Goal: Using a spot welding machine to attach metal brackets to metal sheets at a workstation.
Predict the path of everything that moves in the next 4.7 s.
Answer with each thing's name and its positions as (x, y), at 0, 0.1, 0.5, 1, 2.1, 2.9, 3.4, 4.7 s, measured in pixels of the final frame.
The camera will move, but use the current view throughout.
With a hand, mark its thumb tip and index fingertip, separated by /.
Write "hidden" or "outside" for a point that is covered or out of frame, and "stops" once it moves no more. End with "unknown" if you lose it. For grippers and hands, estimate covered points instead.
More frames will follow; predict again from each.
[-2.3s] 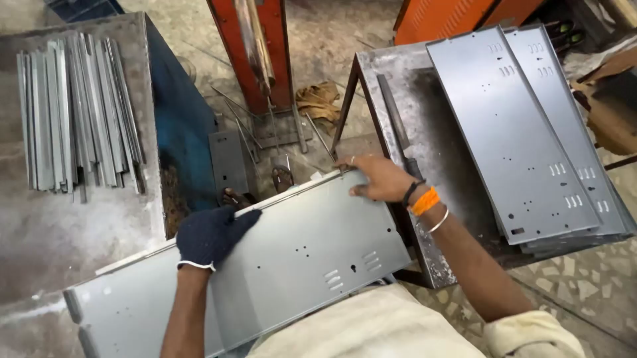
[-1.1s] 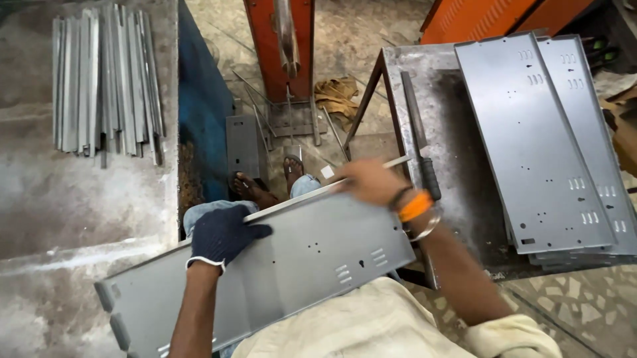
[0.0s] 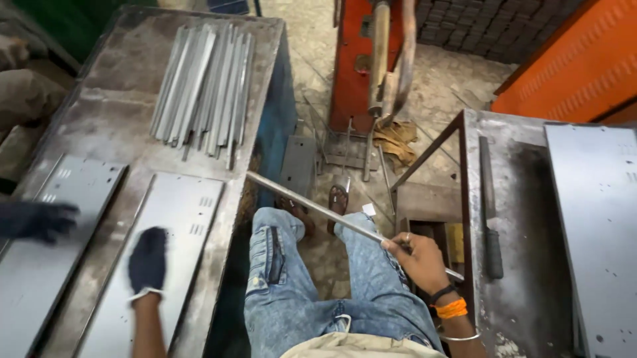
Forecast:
grey vented metal panel: (154, 268) (180, 215) stops
grey vented metal panel: (600, 234) (600, 234) (600, 234) (618, 244) (524, 209) (384, 150) (382, 130) (383, 127)
long metal guide bar: (350, 225) (354, 230) (476, 224) (568, 253) (629, 179) (505, 114) (442, 95) (436, 65)
left hand: (161, 233)/(153, 230) (236, 217)/(243, 220) (471, 240)/(473, 232) (518, 270)/(516, 265) (489, 224)/(499, 199) (334, 177)/(329, 154) (304, 126)/(292, 57) (231, 150)/(226, 152)
right hand: (385, 244)/(392, 247) (387, 249)/(394, 252) (482, 250)/(494, 250) (567, 258)/(578, 260) (614, 225)/(598, 235) (531, 159)/(524, 167) (465, 101)/(479, 96) (453, 77)/(458, 73)

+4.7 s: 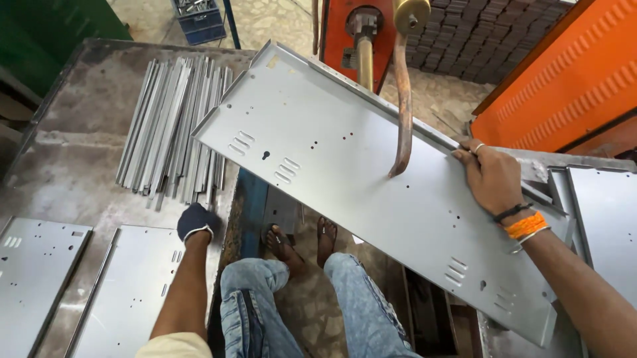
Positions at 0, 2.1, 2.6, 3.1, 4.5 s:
grey vented metal panel: (378, 189) (392, 197) (385, 197) (401, 204) (404, 197)
long metal guide bar: (438, 136) (409, 133) (407, 131) (413, 133) (403, 131)
thin metal bracket strip: hidden (220, 197) (391, 174) (393, 141) (397, 138)
left hand: (208, 212)/(203, 214) (2, 258)/(15, 263) (278, 174)/(259, 173) (279, 144)/(265, 148) (261, 143)/(266, 133)
right hand: (459, 152)/(462, 145) (448, 137)/(447, 132) (439, 131)/(443, 128) (445, 140)/(444, 128) (444, 135)/(437, 125)

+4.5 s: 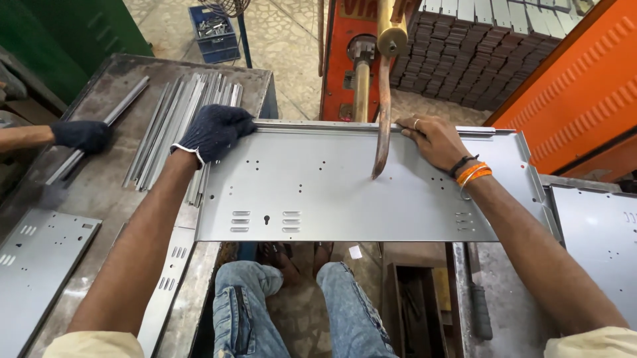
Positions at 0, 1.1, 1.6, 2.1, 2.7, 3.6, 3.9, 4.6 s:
grey vented metal panel: (368, 184) (362, 190) (362, 197) (362, 235) (402, 245) (416, 247) (434, 245) (481, 257)
long metal guide bar: (368, 125) (377, 129) (377, 135) (374, 167) (419, 179) (431, 183) (444, 181) (480, 191)
thin metal bracket strip: (363, 131) (369, 134) (368, 139) (368, 172) (412, 183) (425, 186) (438, 185) (473, 195)
left hand: (246, 129)/(251, 122) (264, 127)/(260, 123) (262, 133)/(261, 128) (262, 163)/(257, 159) (300, 171)/(300, 163) (313, 173)/(309, 170) (329, 167)/(318, 164) (360, 165)/(367, 156)
right hand: (405, 131)/(400, 123) (403, 133)/(410, 128) (404, 141)/(411, 143) (410, 175)/(412, 171) (441, 188)/(458, 190) (445, 192)/(467, 194) (456, 188)/(479, 190) (491, 200)/(516, 202)

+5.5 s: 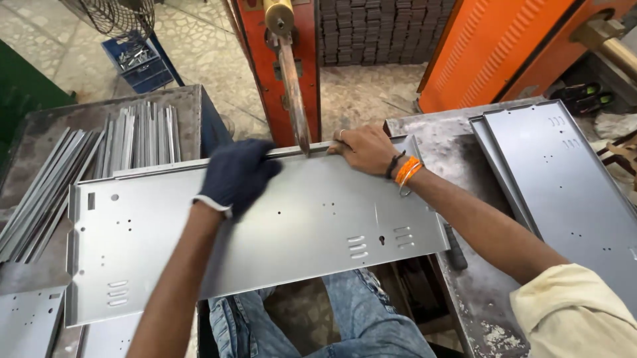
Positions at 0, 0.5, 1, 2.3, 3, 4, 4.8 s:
grey vented metal panel: (259, 229) (256, 235) (259, 234) (199, 247) (285, 349) outside outside
long metal guide bar: (249, 159) (244, 166) (241, 170) (189, 183) (266, 278) (313, 300) (420, 271)
thin metal bracket strip: (244, 165) (239, 172) (236, 175) (184, 189) hidden hidden hidden
left hand: (280, 164)/(272, 151) (290, 160)/(283, 157) (290, 168)/(284, 164) (240, 173)/(224, 177) (301, 267)/(283, 269) (315, 315)/(300, 301) (244, 320)/(240, 321)
right hand: (331, 148)/(345, 149) (323, 152)/(343, 154) (326, 153)/(334, 153) (343, 151)/(315, 137) (379, 235)/(367, 228) (314, 318)/(318, 285) (452, 286)/(464, 280)

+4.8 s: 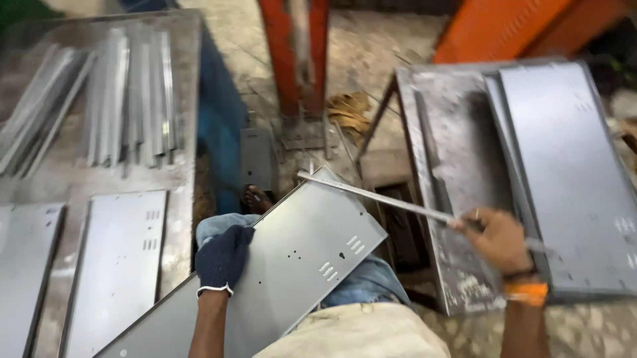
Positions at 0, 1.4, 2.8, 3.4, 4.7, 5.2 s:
grey vented metal panel: (254, 283) (137, 222) stops
grey vented metal panel: (572, 174) (583, 183) (562, 144) (467, 138) (313, 124) (312, 100)
long metal guide bar: (423, 211) (540, 203) (578, 120) (439, 134) (410, 146) (406, 55)
left hand: (250, 233)/(246, 234) (456, 175)/(460, 172) (506, 180)/(506, 175) (426, 140)/(453, 151) (261, 117)/(259, 111) (235, 73)/(222, 31)
right hand: (452, 226)/(463, 224) (504, 161)/(519, 166) (585, 153)/(594, 134) (447, 153)/(439, 144) (404, 174)/(401, 173) (408, 61)/(402, 51)

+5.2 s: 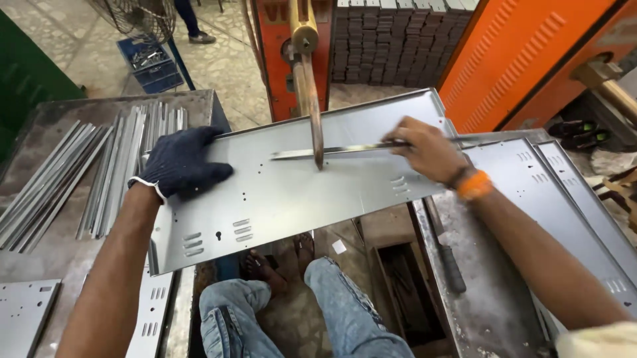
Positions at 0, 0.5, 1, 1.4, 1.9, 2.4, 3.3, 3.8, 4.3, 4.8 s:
grey vented metal panel: (304, 179) (312, 175) (322, 168) (310, 163) (312, 164) (310, 164) (310, 164) (313, 162) (320, 172) (318, 166)
long metal guide bar: (388, 146) (324, 115) (352, 110) (354, 114) (355, 114) (350, 112) (351, 112) (348, 108) (314, 111) (323, 108)
thin metal bracket strip: hidden hidden hidden hidden hidden hidden (166, 162) (168, 183) (141, 190) (108, 199)
left hand: (230, 171)/(219, 133) (214, 136)/(218, 130) (152, 181)/(151, 178) (185, 204)/(184, 203) (182, 212)/(180, 215) (178, 214)/(180, 217) (174, 202)/(167, 214) (186, 228)/(176, 233) (181, 265)/(174, 260) outside
right hand: (391, 151)/(384, 142) (330, 114)/(339, 106) (344, 112)/(357, 116) (352, 113)/(360, 113) (354, 114)/(362, 115) (350, 113)/(358, 115) (351, 112)/(359, 114) (349, 111)/(355, 113) (328, 107)/(339, 108) (330, 107)/(331, 104)

